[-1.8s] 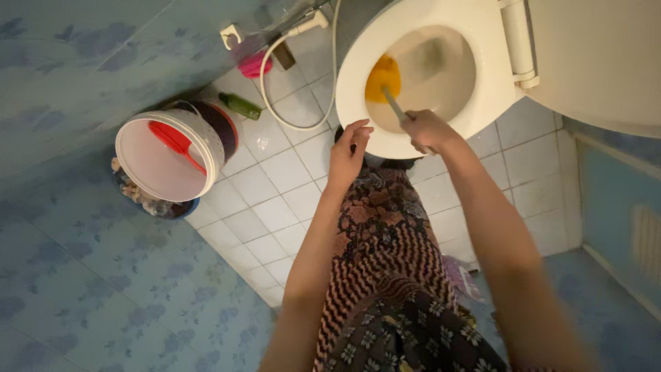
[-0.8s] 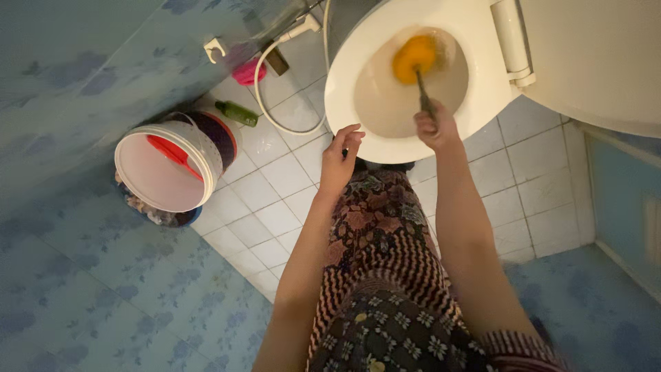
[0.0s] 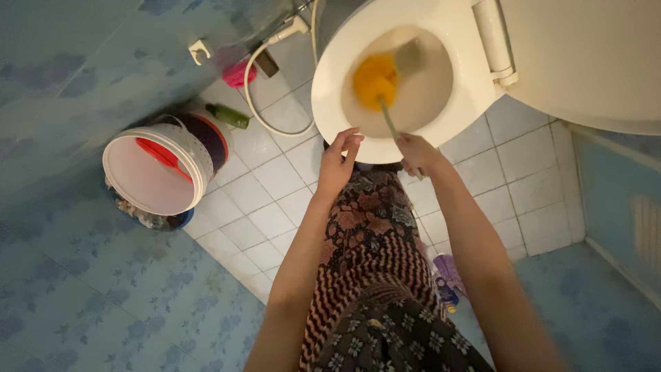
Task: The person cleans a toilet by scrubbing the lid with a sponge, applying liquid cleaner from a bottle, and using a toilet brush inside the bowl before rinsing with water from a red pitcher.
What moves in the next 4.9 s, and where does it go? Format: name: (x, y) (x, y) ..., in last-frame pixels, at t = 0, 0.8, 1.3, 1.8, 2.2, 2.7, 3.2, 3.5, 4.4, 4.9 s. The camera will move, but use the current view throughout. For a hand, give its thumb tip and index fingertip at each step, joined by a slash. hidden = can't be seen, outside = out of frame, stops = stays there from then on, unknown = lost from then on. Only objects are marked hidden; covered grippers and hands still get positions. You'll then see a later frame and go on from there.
yellow toilet brush: (379, 92) (402, 74) (365, 92) (411, 65) (375, 100) (418, 85) (378, 81) (421, 66) outside (457, 20)
left hand: (357, 140)/(356, 128) (359, 135)/(358, 125) (358, 135)/(356, 124) (351, 138)/(350, 126) (354, 138)/(352, 125) (349, 139)/(348, 126) (347, 135)/(346, 123) (349, 139)/(350, 126) (386, 61)/(383, 52) (363, 66)/(360, 53)
right hand: (401, 136)/(394, 137) (411, 119)/(412, 127) (379, 146)/(377, 143) (417, 101)/(411, 112) (403, 156)/(404, 156) (435, 140)/(439, 120) (400, 129)/(395, 140) (447, 125)/(433, 112) outside (505, 141)/(471, 132)

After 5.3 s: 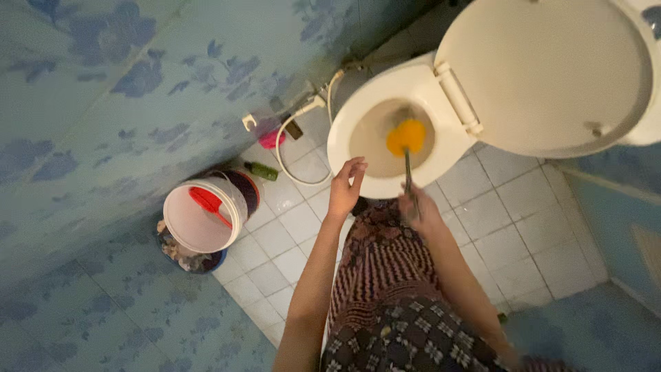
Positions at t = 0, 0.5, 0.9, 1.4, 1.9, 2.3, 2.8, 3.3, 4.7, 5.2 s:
yellow toilet brush: (407, 146) (410, 154) (409, 66) outside (445, 0) (445, 0) (445, 0) (445, 0) hidden hidden
left hand: (361, 166)/(361, 157) (368, 173)/(366, 163) (370, 147)/(369, 138) (375, 125)/(374, 117) (396, 126)/(396, 119) (418, 125)/(417, 116) (411, 125)/(411, 115) (373, 149)/(370, 138) (347, 211)/(347, 199) (338, 225)/(337, 212)
right hand: (414, 183)/(405, 185) (421, 172)/(413, 174) (454, 114)/(428, 109) outside (635, 82)/(620, 63) (630, 48)/(603, 35) (608, 48)/(579, 38) (657, 87)/outside (450, 226)/(456, 204) (457, 245)/(461, 223)

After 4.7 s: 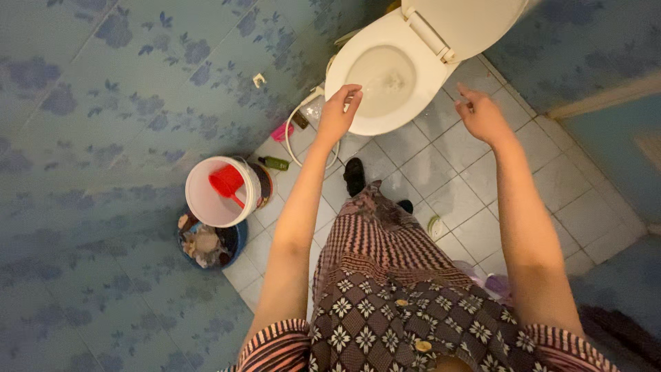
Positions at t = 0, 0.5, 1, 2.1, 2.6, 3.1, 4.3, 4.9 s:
red plastic pitcher with handle: (226, 182) (226, 182) (226, 182) (226, 182) (226, 182) (226, 182) (226, 182) (256, 167)
left hand: (359, 94)/(358, 87) (352, 106)/(351, 100) (348, 102)/(347, 95) (329, 123)/(328, 117) (340, 121)/(340, 117) (335, 127)/(335, 122) (253, 204)/(251, 201) (243, 197)/(244, 194)
right hand: (457, 103)/(459, 86) (466, 112)/(467, 97) (448, 100)/(448, 86) (440, 100)/(441, 91) (442, 104)/(445, 92) (451, 105)/(452, 96) (269, 200)/(272, 196) (274, 191)/(278, 190)

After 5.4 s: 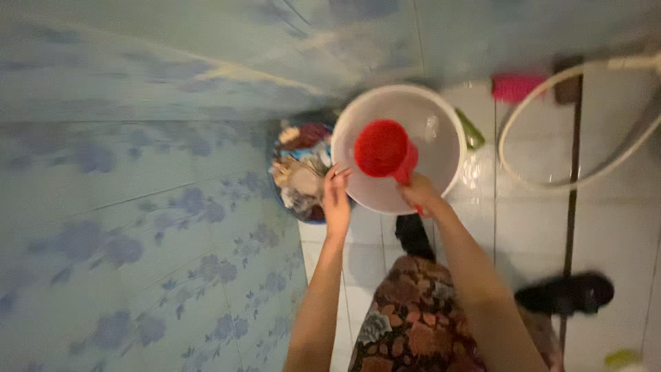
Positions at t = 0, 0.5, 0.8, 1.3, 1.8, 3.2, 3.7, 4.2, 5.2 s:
red plastic pitcher with handle: (385, 151) outside outside outside outside outside hidden outside hidden
right hand: (399, 194)/(401, 192) outside/(486, 366) outside outside outside outside outside outside outside

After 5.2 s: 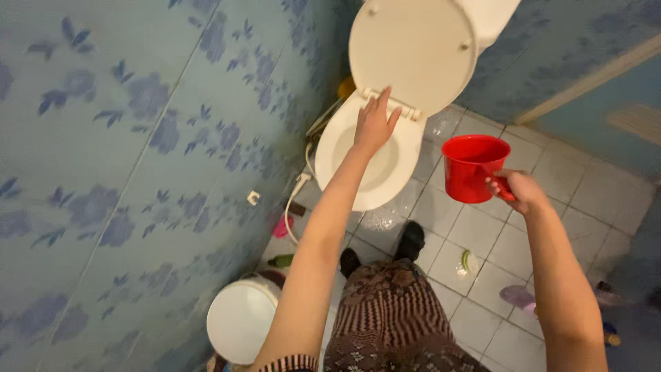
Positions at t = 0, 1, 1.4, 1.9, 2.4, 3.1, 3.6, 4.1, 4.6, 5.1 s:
white toilet lid: (413, 52) (364, 160) (358, 160) stops
red plastic pitcher with handle: (474, 168) (485, 141) (428, 139) (446, 157) (461, 101) (436, 160) (257, 246) (246, 294) (230, 323) (275, 264)
left hand: (400, 110)/(387, 88) (371, 224)/(364, 191) (376, 224)/(360, 207) (378, 206)/(365, 190) (395, 179)/(384, 163) (368, 206)/(353, 194) (263, 282)/(251, 282) (248, 338)/(242, 337) (239, 347)/(232, 347) (242, 280)/(238, 276)
right hand: (498, 171)/(490, 175) (504, 162)/(498, 166) (433, 176)/(438, 166) (458, 178)/(459, 178) (430, 154)/(434, 144) (429, 204)/(435, 198) (295, 272)/(287, 258) (258, 313)/(261, 309) (241, 332)/(246, 327) (312, 286)/(310, 286)

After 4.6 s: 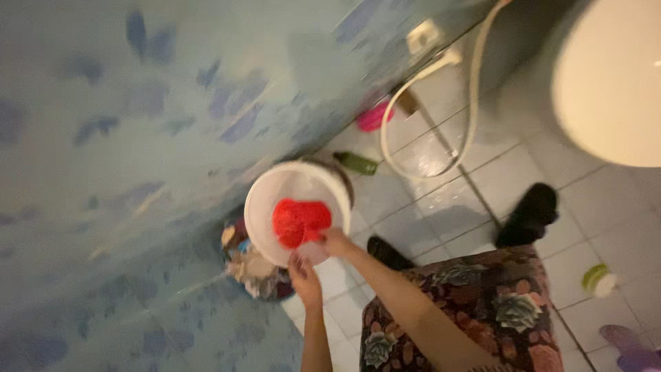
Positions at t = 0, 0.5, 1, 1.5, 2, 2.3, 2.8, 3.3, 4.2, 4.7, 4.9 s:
red plastic pitcher with handle: (301, 222) (449, 215) outside hidden hidden outside outside outside outside outside outside
left hand: (304, 258)/(294, 251) (395, 217)/(384, 203) outside outside outside outside outside outside (605, 249)/(579, 235) (553, 285)/(534, 271) (543, 296)/(519, 279)
right hand: (311, 241)/(316, 236) (492, 283)/(475, 273) outside unknown

